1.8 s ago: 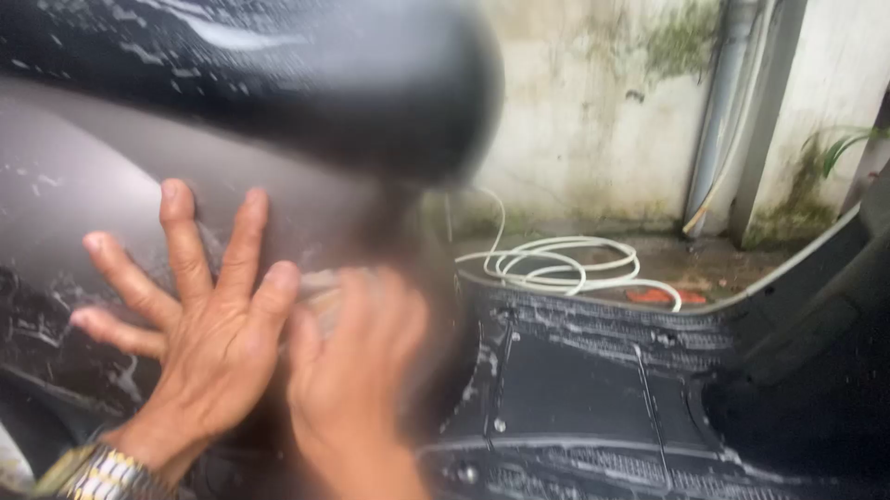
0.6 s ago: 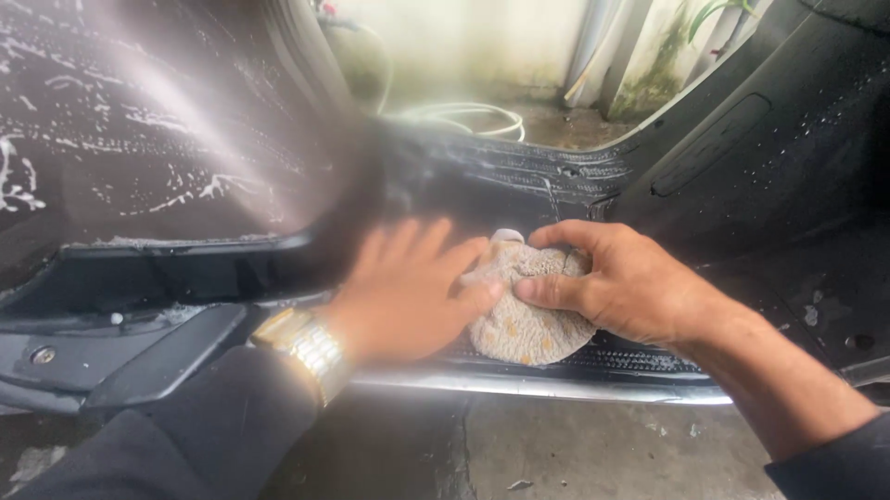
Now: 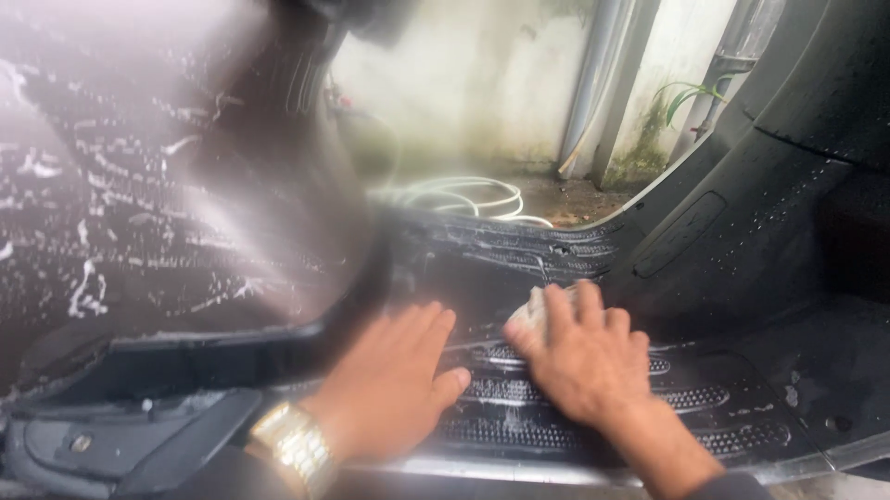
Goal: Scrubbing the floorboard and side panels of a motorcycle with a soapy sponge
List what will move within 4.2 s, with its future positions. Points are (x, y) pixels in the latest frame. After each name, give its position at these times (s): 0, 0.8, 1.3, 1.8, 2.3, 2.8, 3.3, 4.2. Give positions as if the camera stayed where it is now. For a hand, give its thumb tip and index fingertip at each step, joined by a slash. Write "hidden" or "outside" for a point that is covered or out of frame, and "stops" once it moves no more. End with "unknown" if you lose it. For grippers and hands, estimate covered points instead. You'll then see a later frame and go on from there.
soapy beige sponge cloth: (535, 317) (515, 325) (440, 295) (503, 258) (541, 322) (565, 347) (605, 350) (618, 370)
left hand: (468, 370)/(450, 311) (475, 372)/(453, 306) (472, 395)/(412, 295) (458, 390)/(392, 292) (473, 373)/(460, 320) (482, 375)/(478, 321) (490, 383)/(480, 324) (493, 387)/(481, 326)
right hand: (506, 316)/(545, 290) (500, 346)/(492, 302) (435, 334)/(417, 282) (465, 271)/(484, 252) (511, 336)/(523, 301) (535, 372)/(536, 329) (574, 365)/(586, 330) (582, 382)/(601, 348)

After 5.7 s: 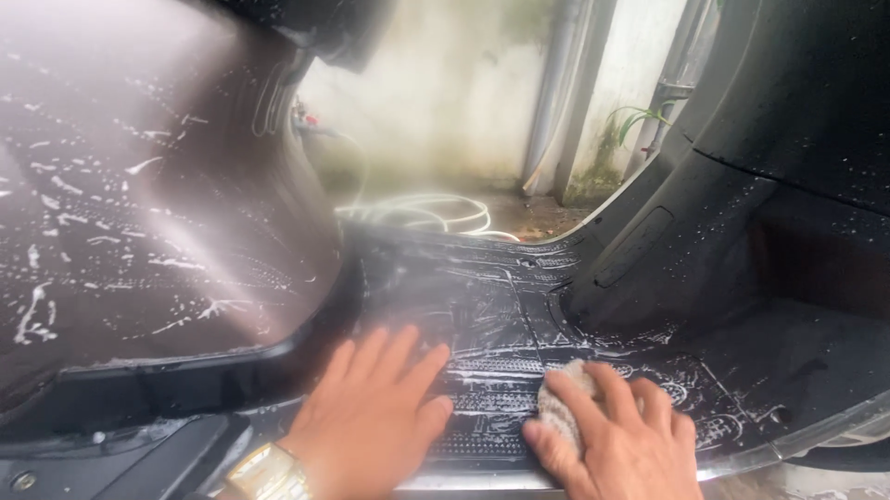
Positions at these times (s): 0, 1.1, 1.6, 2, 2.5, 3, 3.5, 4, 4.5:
soapy beige sponge cloth: (565, 400) hidden (268, 437) (315, 407) (360, 377) (231, 260) (297, 258) (429, 306) (437, 310)
left hand: (448, 395)/(444, 342) (304, 245)/(321, 324) (195, 264)/(252, 242) (185, 245)/(260, 230) (296, 401)/(319, 336) (342, 452)/(371, 352) (351, 471)/(380, 365) (407, 436)/(373, 369) (424, 428)/(390, 366)
right hand: (527, 426)/(548, 373) (246, 417)/(251, 421) (259, 472)/(239, 432) unknown

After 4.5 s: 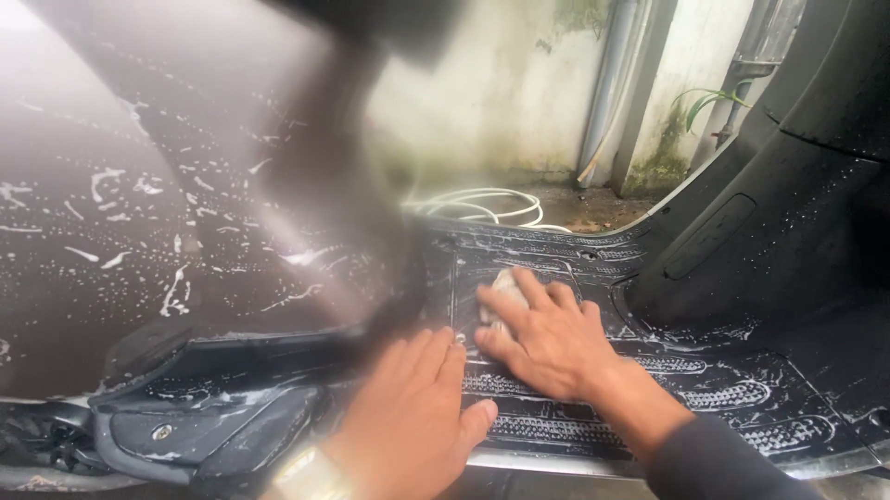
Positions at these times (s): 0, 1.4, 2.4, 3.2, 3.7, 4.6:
soapy beige sponge cloth: (503, 297) (571, 352) (621, 381) (608, 362) (559, 344) (481, 315)
left hand: (494, 406)/(458, 349) (508, 387)/(499, 333) (509, 389)/(498, 335) (509, 390)/(498, 338) (472, 310)/(462, 275) (489, 361)/(472, 323)
right hand: (478, 328)/(480, 289) (548, 358)/(558, 331) (599, 383)/(613, 354) (576, 368)/(589, 347) (404, 388)/(420, 341) (481, 314)/(487, 297)

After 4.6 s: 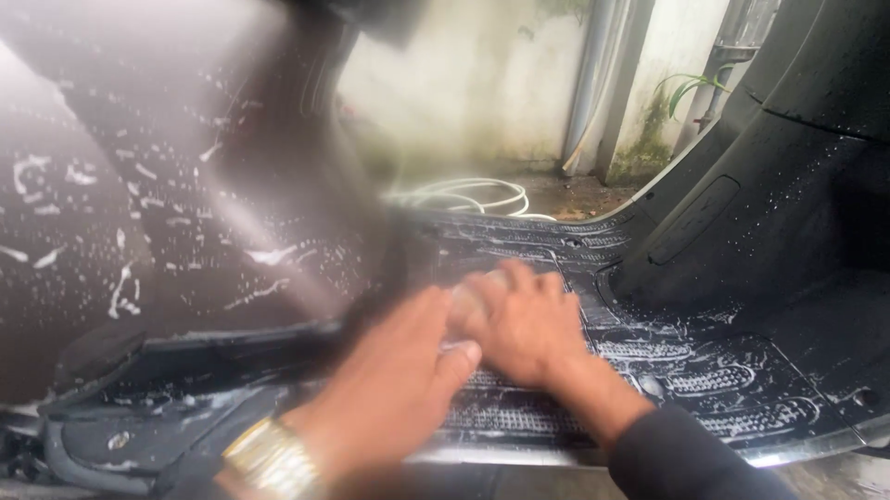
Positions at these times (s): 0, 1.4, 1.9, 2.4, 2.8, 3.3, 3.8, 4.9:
soapy beige sponge cloth: (466, 303) (594, 366) (593, 363) (626, 351) (673, 374) (582, 341) (556, 340) (493, 282)
left hand: (473, 351)/(456, 312) (501, 381)/(479, 321) (500, 384)/(483, 333) (500, 382)/(482, 322) (499, 383)/(482, 325) (502, 380)/(483, 323) (485, 375)/(468, 325) (448, 404)/(432, 337)
right hand: (465, 302)/(472, 284) (575, 372)/(586, 333) (574, 376)/(585, 348) (609, 366)/(617, 344) (639, 385)/(655, 353) (561, 350)/(569, 335) (531, 354)/(541, 325) (486, 285)/(498, 267)

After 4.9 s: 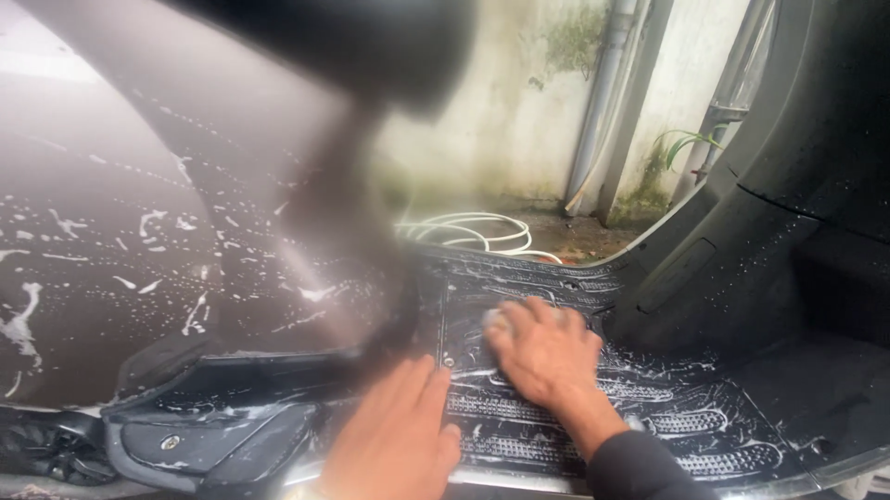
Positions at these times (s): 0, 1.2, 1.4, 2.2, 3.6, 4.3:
soapy beige sponge cloth: (498, 322) (483, 416) (473, 405) (531, 388) (550, 336) (500, 312)
left hand: (453, 430)/(441, 368) (505, 458)/(482, 372) (498, 453)/(488, 376) (542, 401)/(540, 353) (483, 398)/(461, 339) (461, 415)/(428, 355)
right hand: (492, 325)/(503, 309) (522, 392)/(519, 354) (526, 388)/(521, 359) (577, 381)/(584, 350) (505, 340)/(525, 316) (482, 311)/(500, 290)

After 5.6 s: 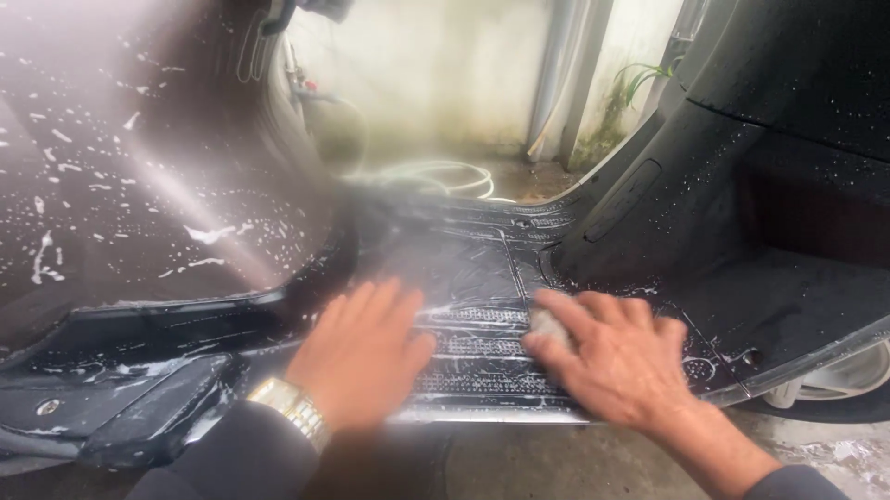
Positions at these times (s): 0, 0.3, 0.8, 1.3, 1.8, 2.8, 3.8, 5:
soapy beige sponge cloth: (551, 329) (591, 324) (521, 329) (486, 326) (499, 320) (538, 324) (662, 302) (280, 345)
left hand: (424, 332)/(422, 331) (424, 334)/(424, 341) (437, 342)/(430, 318) (441, 347)/(429, 301) (441, 349)/(427, 302) (438, 346)/(431, 304) (432, 362)/(426, 314) (234, 235)/(274, 219)
right hand: (535, 332)/(541, 300) (559, 337)/(571, 316) (507, 336)/(510, 301) (478, 333)/(474, 299) (485, 335)/(485, 301) (509, 343)/(513, 317) (615, 339)/(623, 306) (242, 395)/(278, 331)

